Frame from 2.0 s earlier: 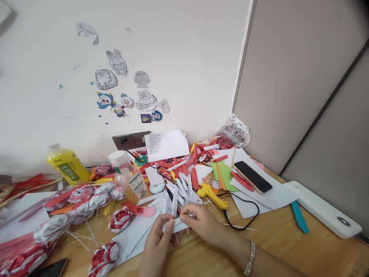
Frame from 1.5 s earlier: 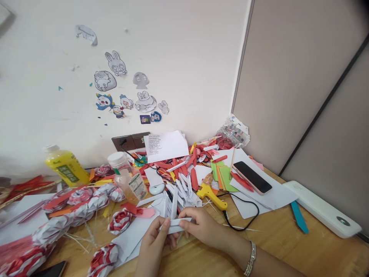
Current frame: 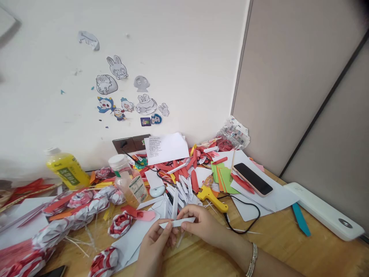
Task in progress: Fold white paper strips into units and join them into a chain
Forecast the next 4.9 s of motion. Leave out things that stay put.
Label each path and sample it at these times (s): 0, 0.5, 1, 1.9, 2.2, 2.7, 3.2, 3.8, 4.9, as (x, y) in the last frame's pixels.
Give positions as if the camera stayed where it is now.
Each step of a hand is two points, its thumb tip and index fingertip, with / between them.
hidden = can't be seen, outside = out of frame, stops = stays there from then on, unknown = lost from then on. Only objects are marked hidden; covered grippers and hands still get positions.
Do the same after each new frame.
narrow folded white paper strip: (177, 222) (174, 220) (173, 221) (173, 222) (174, 226) (173, 225) (173, 225) (185, 195) hidden
left hand: (174, 222)/(174, 222) (171, 221)/(172, 224) (168, 222)/(170, 227) (165, 220)/(168, 227) (164, 219)/(168, 228) (164, 220)/(169, 233) (173, 224)/(175, 232) (164, 221)/(160, 216) (157, 225)/(160, 223)
right hand: (182, 225)/(177, 220) (181, 224)/(183, 222) (181, 223)/(184, 223) (182, 224)/(183, 226) (182, 229)/(185, 231) (182, 228)/(185, 234) (182, 228)/(185, 237) (192, 202)/(194, 214) (191, 213)/(187, 215)

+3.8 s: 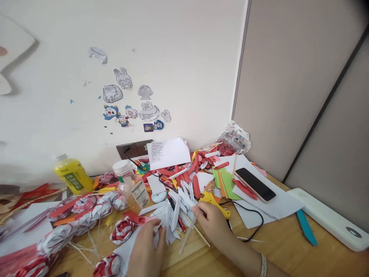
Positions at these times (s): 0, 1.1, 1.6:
left hand: (166, 227)/(162, 222) (159, 232)/(162, 230) (161, 229)/(162, 231)
right hand: (193, 207)/(196, 220) (193, 219)/(189, 222) (191, 223)/(188, 226)

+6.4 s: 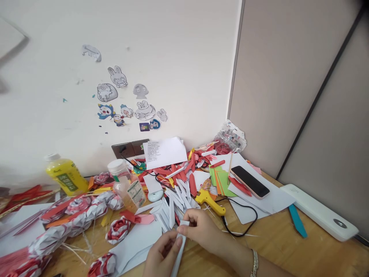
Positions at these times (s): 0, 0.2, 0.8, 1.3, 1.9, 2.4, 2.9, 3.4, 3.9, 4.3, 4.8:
wide creased white paper strip: (180, 248) (180, 247) (179, 249) (182, 228) (175, 228) (166, 235) (167, 239) (174, 246) (178, 246) stops
left hand: (184, 237)/(185, 235) (183, 237)/(185, 240) (189, 242)/(186, 245) (185, 237)/(181, 251) (182, 236)/(185, 244) (177, 228)/(181, 260) unknown
right hand: (179, 229)/(186, 230) (179, 228)/(186, 230) (179, 235)/(183, 236) (188, 208)/(194, 214) (187, 209)/(192, 219) (174, 230)/(179, 232) (168, 245)/(175, 246) (175, 232)/(177, 232) (177, 226)/(181, 233) (179, 227)/(182, 233) (178, 231)/(180, 232)

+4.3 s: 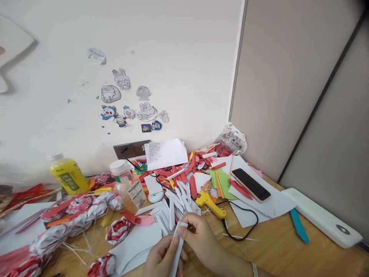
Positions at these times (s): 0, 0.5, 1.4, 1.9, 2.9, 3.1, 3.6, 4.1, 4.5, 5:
wide creased white paper strip: (178, 249) (179, 251) (179, 252) (180, 251) (180, 250) (182, 245) (182, 249) (179, 246) (181, 248) (186, 258)
left hand: (181, 234)/(185, 255) (183, 236)/(183, 259) (183, 237)/(182, 261) (183, 236)/(186, 263) (183, 235)/(184, 254) (183, 235)/(184, 252) (185, 236)/(187, 256) (182, 236)/(182, 245) (184, 245)/(183, 231) (179, 236)/(182, 236)
right hand: (179, 229)/(182, 235) (178, 233)/(180, 234) (180, 230)/(181, 237) (180, 225)/(187, 237) (184, 221)/(190, 233) (186, 216)/(193, 227) (184, 218)/(189, 228) (183, 225)/(195, 231) (177, 230)/(187, 235) (182, 229)/(178, 234)

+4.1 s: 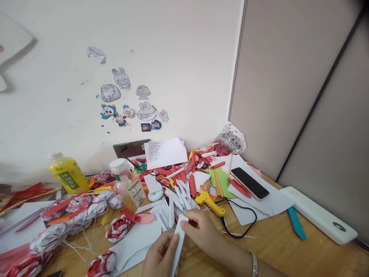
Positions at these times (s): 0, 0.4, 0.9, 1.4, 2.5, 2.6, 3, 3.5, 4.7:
wide creased white paper strip: (179, 244) (180, 246) (185, 256) (180, 258) (184, 255) (185, 255) (186, 255) (186, 256) (186, 252)
left hand: (181, 234)/(181, 243) (183, 243)/(183, 230) (179, 234)/(181, 234) (178, 232)/(182, 235) (176, 232)/(178, 237) (176, 232)/(177, 239) stops
right hand: (183, 223)/(194, 230) (177, 229)/(186, 233) (181, 227)/(177, 232) (179, 231)/(176, 236) (178, 232)/(176, 233) (178, 232)/(178, 234) (179, 229)/(178, 234) (179, 232)/(179, 234) (181, 229)/(179, 234)

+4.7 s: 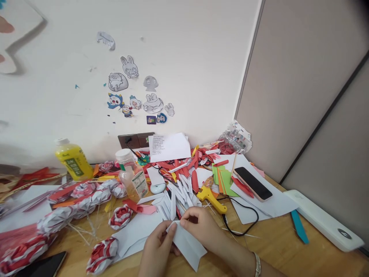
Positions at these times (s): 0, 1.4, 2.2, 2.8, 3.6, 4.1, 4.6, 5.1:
wide creased white paper strip: (187, 244) (187, 248) (187, 252) (184, 240) (175, 208) (176, 206) (178, 207) (175, 209)
left hand: (179, 224)/(181, 232) (179, 224)/(181, 231) (179, 225)/(179, 233) (179, 227)/(180, 237) (170, 219)/(170, 226) (177, 221)/(175, 233) (182, 224)/(179, 229) (179, 222)/(176, 239)
right hand: (183, 222)/(180, 226) (181, 222)/(182, 232) (181, 225)/(182, 233) (181, 223)/(182, 228) (177, 231)/(177, 236) (179, 228)/(179, 227) (182, 225)/(179, 223) (181, 227)/(178, 220)

